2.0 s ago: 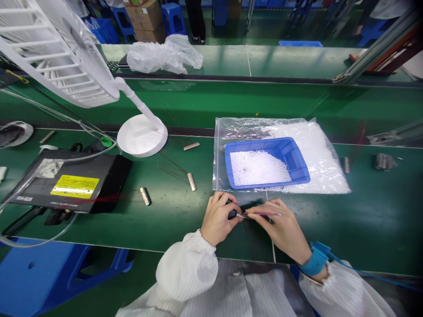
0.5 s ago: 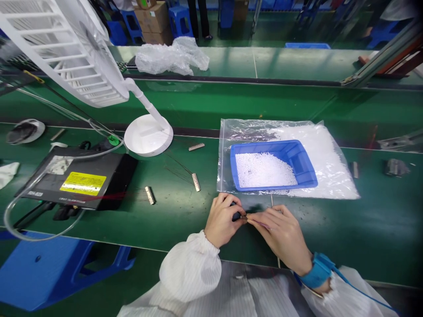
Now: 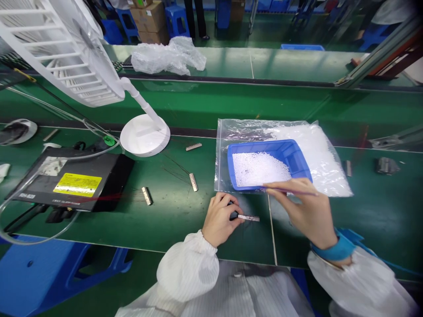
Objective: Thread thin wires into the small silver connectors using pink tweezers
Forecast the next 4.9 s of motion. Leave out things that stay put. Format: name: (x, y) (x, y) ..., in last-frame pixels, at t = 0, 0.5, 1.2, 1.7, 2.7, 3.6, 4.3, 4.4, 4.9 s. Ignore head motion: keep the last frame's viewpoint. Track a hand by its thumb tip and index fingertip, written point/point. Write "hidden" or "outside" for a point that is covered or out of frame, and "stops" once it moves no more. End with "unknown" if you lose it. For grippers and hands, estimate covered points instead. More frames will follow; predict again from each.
pink tweezers: (286, 189) (262, 167) (280, 190) (268, 216) stops
right hand: (269, 194)/(264, 188) (251, 170)/(250, 172) (266, 193)/(261, 190) (257, 216)/(252, 216) stops

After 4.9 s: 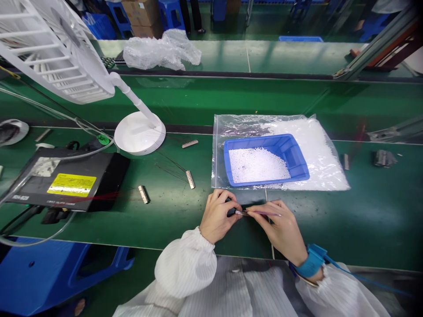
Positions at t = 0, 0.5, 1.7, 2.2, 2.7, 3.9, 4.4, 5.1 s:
pink tweezers: (264, 213) (262, 213) (267, 211) (275, 171) (260, 159) hidden hidden (265, 155)
right hand: (252, 213)/(248, 213) (251, 214)/(246, 214) (255, 212)/(251, 211) (262, 173)/(260, 172) (253, 161)/(252, 163) unknown

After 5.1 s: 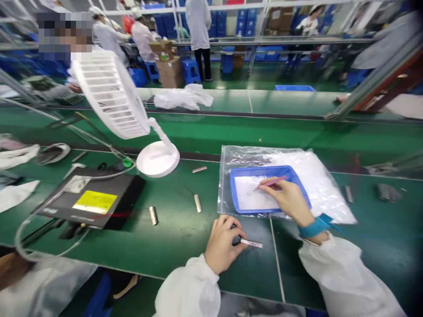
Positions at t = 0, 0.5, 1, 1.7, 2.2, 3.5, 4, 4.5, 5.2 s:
pink tweezers: (269, 183) (268, 186) (269, 185) (269, 184) (265, 186) (275, 239) (273, 242) (273, 242) (270, 244)
right hand: (261, 185)/(261, 185) (259, 189)/(259, 189) (261, 187)/(260, 188) (261, 188)/(260, 188) (259, 190)/(258, 192) (265, 240)/(259, 238) (263, 241)/(257, 239) (262, 242)/(257, 240) (258, 243)/(254, 242)

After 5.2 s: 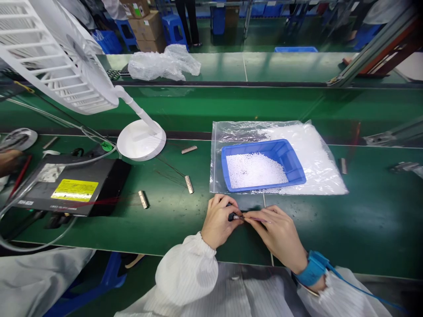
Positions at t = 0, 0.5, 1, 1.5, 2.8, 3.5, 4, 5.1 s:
pink tweezers: (260, 219) (295, 195) (256, 171) (254, 170) (253, 170) (251, 169) (247, 172) (257, 162)
right hand: (248, 219)/(244, 219) (275, 198)/(269, 190) (247, 174)/(245, 175) (246, 173)/(244, 175) (245, 173)/(245, 174) (244, 173)/(244, 174) (240, 174)/(239, 176) (249, 166)/(248, 169)

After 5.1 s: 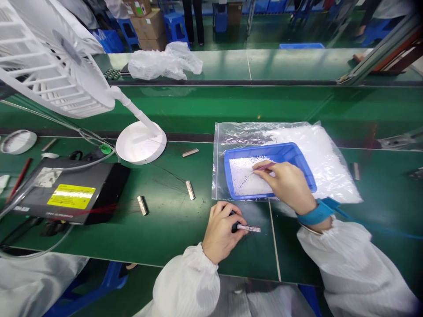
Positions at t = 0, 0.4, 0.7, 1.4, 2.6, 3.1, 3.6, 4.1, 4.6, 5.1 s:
pink tweezers: (263, 167) (259, 173) (254, 176) (255, 176) (277, 225) (272, 226) (273, 228) (285, 221) (298, 239) (300, 241)
right hand: (255, 172)/(253, 174) (250, 176)/(248, 179) (247, 179)/(245, 180) (247, 179)/(246, 181) (265, 225)/(258, 224) (260, 228)/(256, 226) (262, 230)/(256, 226) (274, 223)/(268, 219) (284, 240)/(276, 232) (286, 242)/(278, 233)

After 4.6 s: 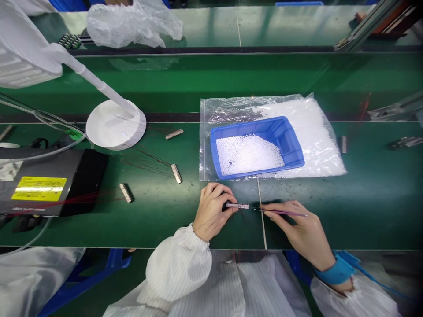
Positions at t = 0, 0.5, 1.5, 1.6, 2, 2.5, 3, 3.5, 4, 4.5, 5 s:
pink tweezers: (283, 212) (284, 214) (286, 213) (288, 210) (260, 207) (259, 208) (261, 210) (258, 208) (278, 200) (248, 157) (241, 156)
right hand: (269, 214)/(262, 208) (271, 216)/(264, 209) (272, 213)/(265, 207) (269, 209)/(262, 204) (248, 208)/(243, 204) (247, 208)/(241, 205) (249, 209)/(243, 206) (247, 208)/(242, 206) (258, 204)/(252, 198) (238, 162)/(236, 163) (232, 161)/(233, 163)

